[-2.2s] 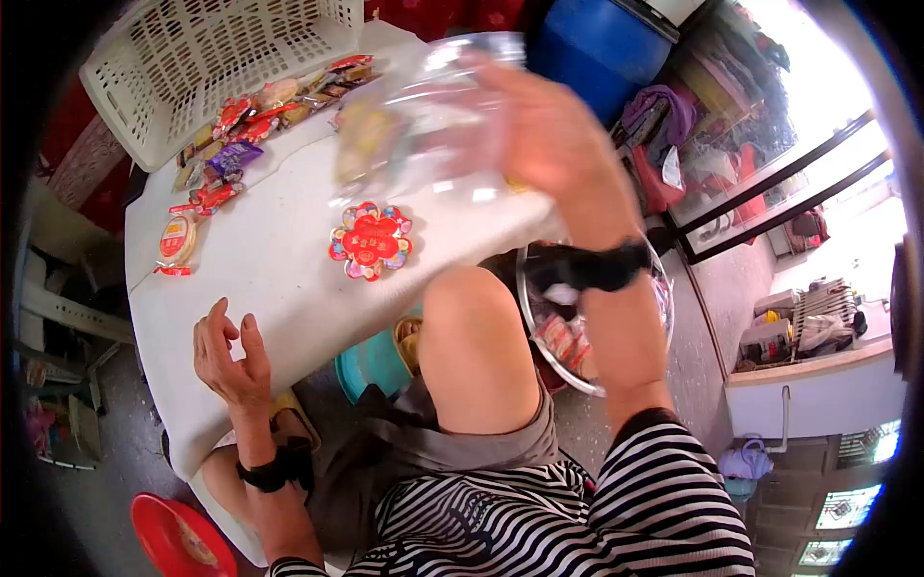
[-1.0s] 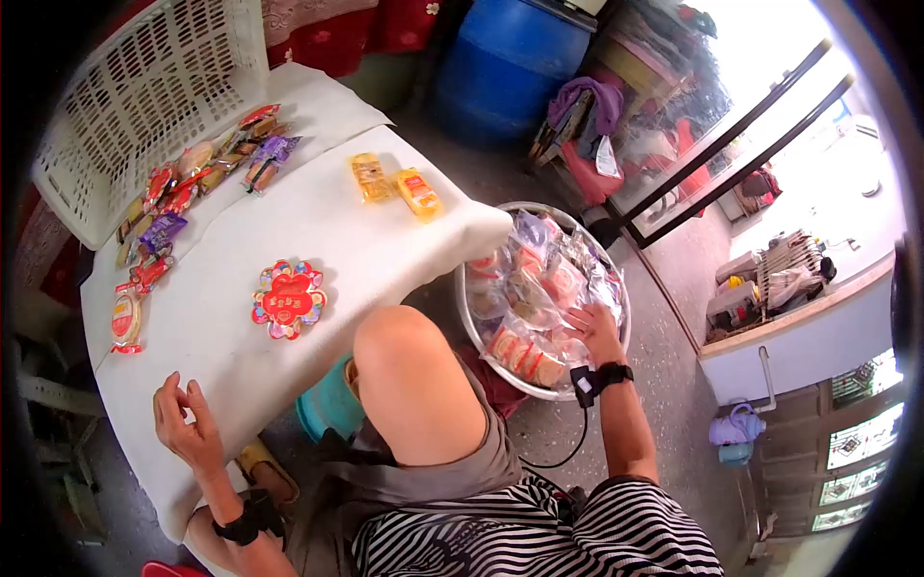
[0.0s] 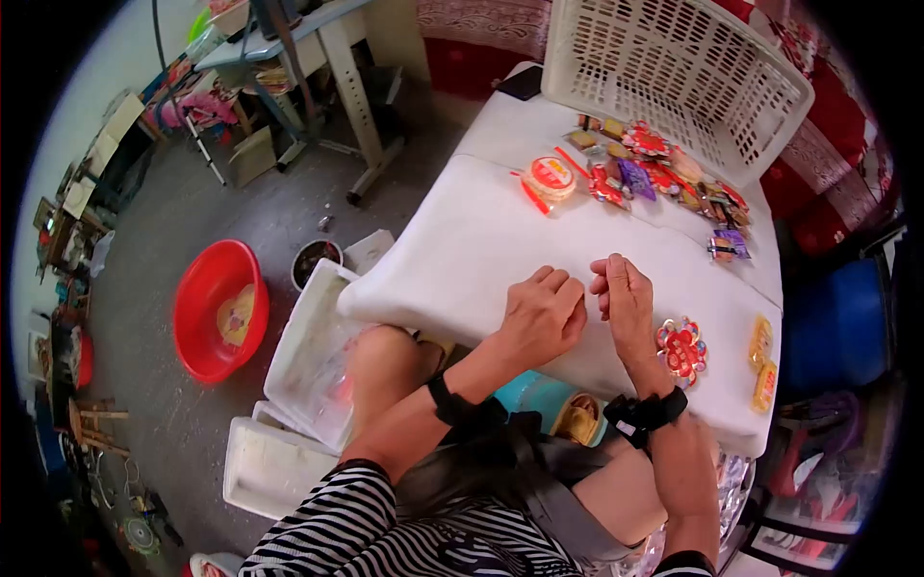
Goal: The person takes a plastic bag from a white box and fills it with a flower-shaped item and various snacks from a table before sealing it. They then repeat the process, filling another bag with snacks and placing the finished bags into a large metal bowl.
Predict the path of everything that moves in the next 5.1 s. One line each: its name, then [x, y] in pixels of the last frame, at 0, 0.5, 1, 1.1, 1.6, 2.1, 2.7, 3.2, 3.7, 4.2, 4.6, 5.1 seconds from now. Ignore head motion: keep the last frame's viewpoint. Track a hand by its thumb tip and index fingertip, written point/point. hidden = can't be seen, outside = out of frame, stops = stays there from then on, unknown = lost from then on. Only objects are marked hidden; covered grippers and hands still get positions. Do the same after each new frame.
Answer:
clear plastic bag with red print: hidden hidden [356, 348] [359, 345] [363, 349] [333, 343] [454, 259] [552, 239] [566, 244] [578, 247] [571, 269] [564, 255]
plain clear plastic bag: hidden hidden hidden hidden hidden [352, 346] [496, 302] [469, 267] [481, 279] [478, 275] stops
left hand: [573, 295]/[575, 296] [304, 223]/[306, 224] [369, 365]/[352, 359] [372, 365]/[354, 352] [372, 346]/[365, 336] [317, 335]/[322, 332] [480, 277]/[469, 255] [578, 285]/[565, 261] [583, 309]/[579, 296] [547, 272]/[555, 264] [594, 326]/[609, 317] [598, 325]/[607, 306]
right hand: [615, 253]/[592, 268] [591, 260]/[584, 273] [589, 259]/[587, 277] [590, 260]/[586, 277] [589, 262]/[584, 280] [587, 260]/[585, 280] [573, 273]/[572, 277] [612, 257]/[596, 267] [621, 249]/[618, 266] [605, 267]/[617, 286] [625, 277]/[624, 284] [629, 264]/[622, 262]

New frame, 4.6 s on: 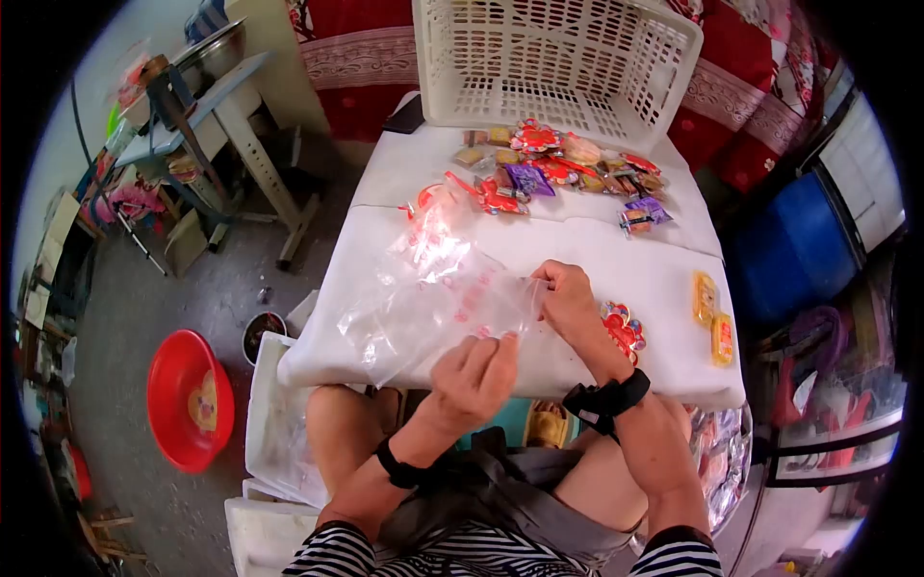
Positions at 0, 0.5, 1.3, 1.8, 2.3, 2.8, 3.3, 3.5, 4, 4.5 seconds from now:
clear plastic bag with red print: [469, 293] [467, 278] [496, 277] [524, 276] [491, 270] [497, 279] [497, 279] [485, 285] [486, 283] [486, 292]
red flower-shaped candy pack: [621, 330] [621, 330] [621, 330] [621, 330] [621, 330] [608, 340] [549, 327] [475, 278] stops
red flower-shaped candy pack: [500, 198] [500, 198] [500, 198] [500, 198] [500, 198] [500, 198] [500, 198] [500, 198] [500, 198] [532, 200]
plain clear plastic bag: [393, 320] [395, 314] [397, 292] [410, 297] [380, 312] stops
left hand: [499, 343]/[508, 332] [508, 339]/[508, 320] [401, 274]/[406, 284] [351, 278]/[357, 276] [515, 336]/[512, 315] [506, 324]/[511, 309] [519, 330]/[521, 312] [517, 330]/[519, 311] [518, 338]/[514, 326] [515, 339]/[513, 327]
right hand: [532, 282]/[533, 289] [534, 268]/[527, 268] [568, 240]/[556, 240] [599, 235]/[587, 234] [564, 275]/[554, 273] [614, 344]/[629, 313] [560, 311]/[563, 319] [548, 293]/[540, 303] [504, 242]/[502, 224] [556, 212]/[571, 185]

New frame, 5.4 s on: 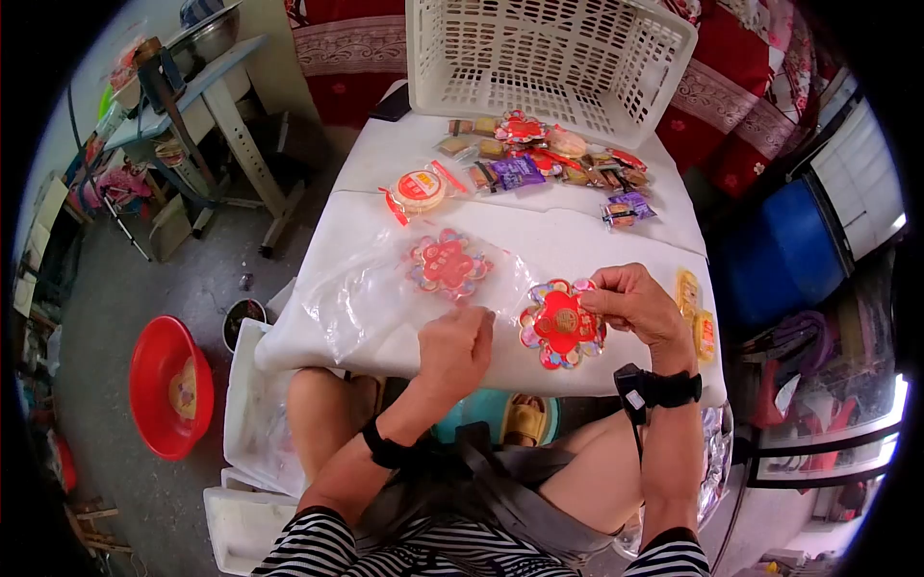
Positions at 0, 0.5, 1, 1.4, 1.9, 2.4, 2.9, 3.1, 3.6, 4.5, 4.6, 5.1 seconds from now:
clear plastic bag with red print: [453, 274] [463, 274] [464, 276] [465, 276] [465, 271] [473, 271] [468, 272] [470, 273] [623, 344] [661, 523] [667, 516] hidden
red flower-shaped candy pack: [448, 265] [448, 263] [441, 260] [441, 259] [446, 260] [457, 260] [458, 263] [463, 263] [634, 334] [683, 512] [683, 513] hidden
red flower-shaped candy pack: [562, 323] [524, 311] [472, 282] [462, 277] [464, 275] [462, 274] [455, 278] [455, 277] [603, 337] [678, 520] [678, 521] hidden
left hand: [489, 317]/[484, 320] [484, 320]/[486, 304] [492, 323]/[492, 313] [500, 334]/[493, 302] [506, 347]/[481, 287] [509, 349]/[485, 290] [508, 349]/[487, 297] [506, 353]/[488, 302] [479, 310]/[471, 291] [486, 314]/[474, 292] [484, 313]/[473, 290] [432, 323]/[428, 294]
right hand: [582, 291]/[586, 304] [548, 282]/[552, 299] [521, 281]/[508, 292] [514, 289]/[509, 307] [527, 263]/[538, 264] [497, 260]/[517, 281] [484, 278]/[481, 268] [486, 278]/[483, 280] [642, 337]/[638, 335] [656, 539]/[651, 541] [660, 530]/[655, 527] [696, 369]/[688, 361]

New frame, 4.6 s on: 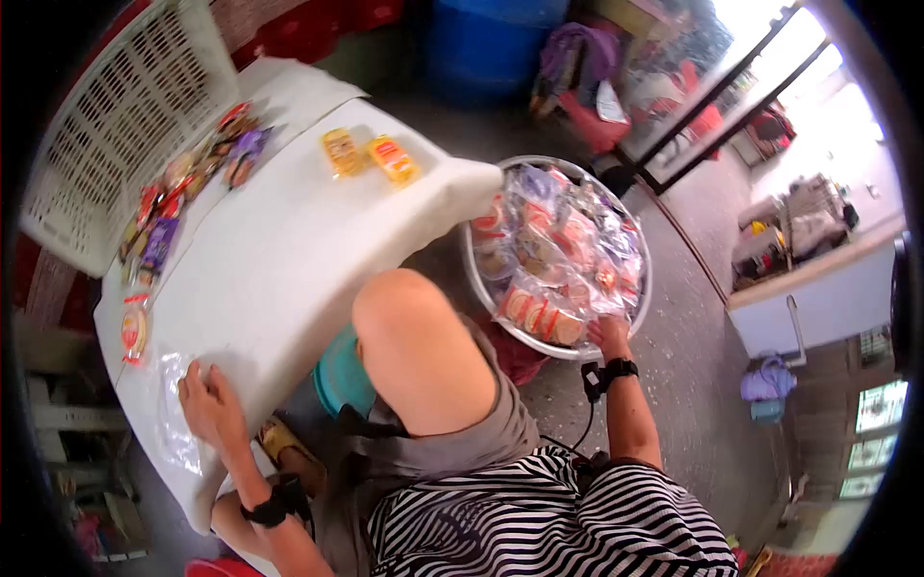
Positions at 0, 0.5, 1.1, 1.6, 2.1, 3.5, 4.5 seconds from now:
clear zip bag with red seal line: hidden hidden [292, 562] [300, 552] [274, 574] [187, 430] [215, 449]
left hand: [212, 366]/[195, 359] [177, 423]/[159, 410] outside [313, 559]/[315, 559] outside [181, 504]/[182, 482] [193, 487]/[201, 487]
right hand: [606, 310]/[600, 310] [337, 222]/[334, 221] [307, 263]/[309, 261] [309, 257]/[315, 257] [311, 249]/[314, 252] [171, 384]/[179, 377] [176, 397]/[183, 390]

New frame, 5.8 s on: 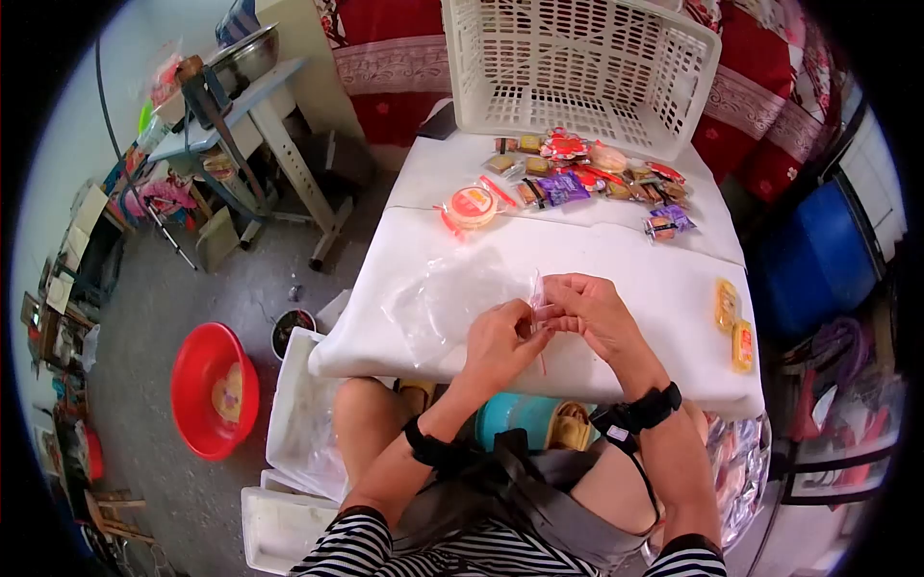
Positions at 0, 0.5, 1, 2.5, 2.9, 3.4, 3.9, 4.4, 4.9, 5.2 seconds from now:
clear zip bag with red seal line: [484, 306] [482, 311] [495, 300] [493, 299] [496, 296] [487, 297] [497, 296] [486, 289] stops
small wrapped cake with black band: hidden hidden hidden [656, 189] [634, 195] [559, 308] [532, 308] [474, 280] stops
small wrapped cake with black band: [660, 228] [660, 228] [660, 228] [660, 228] [660, 228] [660, 228] [660, 228] [654, 245] [650, 240] [635, 257]
left hand: [551, 328]/[526, 324] [538, 320]/[529, 319] [520, 316]/[527, 306] [524, 324]/[526, 316] [522, 324]/[522, 317] [523, 323]/[523, 308] [536, 320]/[541, 307] [521, 310]/[524, 297] [515, 308]/[515, 301] [511, 304]/[511, 300]
right hand: [551, 281]/[544, 290] [543, 301]/[543, 308] [573, 299]/[579, 299] [642, 202]/[652, 191] [637, 198]/[636, 188] [565, 300]/[558, 302] [551, 312]/[545, 312] [643, 243]/[654, 236] [651, 244]/[655, 235] [627, 265]/[627, 249]

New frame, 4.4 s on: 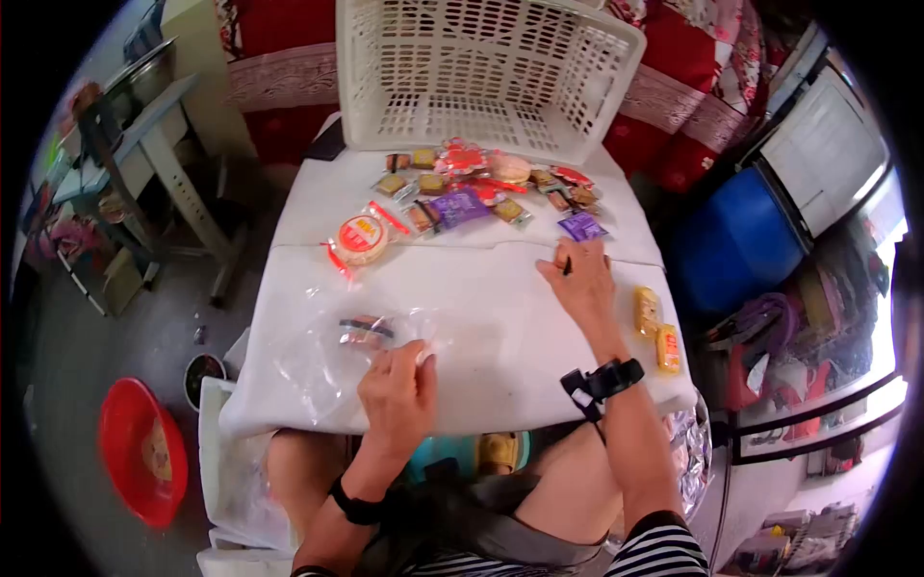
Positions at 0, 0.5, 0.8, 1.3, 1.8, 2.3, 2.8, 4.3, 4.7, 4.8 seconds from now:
clear zip bag with red seal line: [381, 340] [378, 339] [378, 339] [366, 339] [364, 338] [356, 328] [355, 323] [350, 334] [341, 335] [341, 335]
small wrapped cake with black band: [367, 332] [364, 332] [363, 334] [358, 330] [353, 330] [342, 343] [342, 338] [317, 355] stops
small wrapped cake with black band: [564, 263] [559, 256] [543, 277] [413, 355] [405, 349] [313, 311] [314, 306] [303, 320] [297, 324] [296, 325]
small wrapped cake with black band: [511, 212] [511, 212] [511, 212] [511, 212] [511, 212] [511, 212] [504, 221] [353, 350] [345, 356] [343, 354]
small wrapped cake with black band: [423, 215] [423, 215] [423, 215] [423, 215] [423, 215] [423, 215] [423, 215] [419, 213] [449, 263] [453, 342]
left hand: [423, 358]/[423, 345] [415, 356]/[415, 349] [411, 354]/[410, 350] [381, 347]/[386, 333] [387, 344]/[389, 331] [397, 351]/[398, 335] [399, 343]/[399, 334] [407, 353]/[407, 339] [395, 352]/[394, 340] [393, 349]/[389, 338]
right hand: [552, 262]/[564, 253] [560, 259]/[564, 250] [535, 287]/[535, 268] [436, 344]/[420, 344] [404, 348]/[410, 355] [466, 273]/[464, 282] [500, 224]/[509, 203] [417, 223]/[400, 205] [438, 268]/[445, 266] [454, 338]/[448, 326]

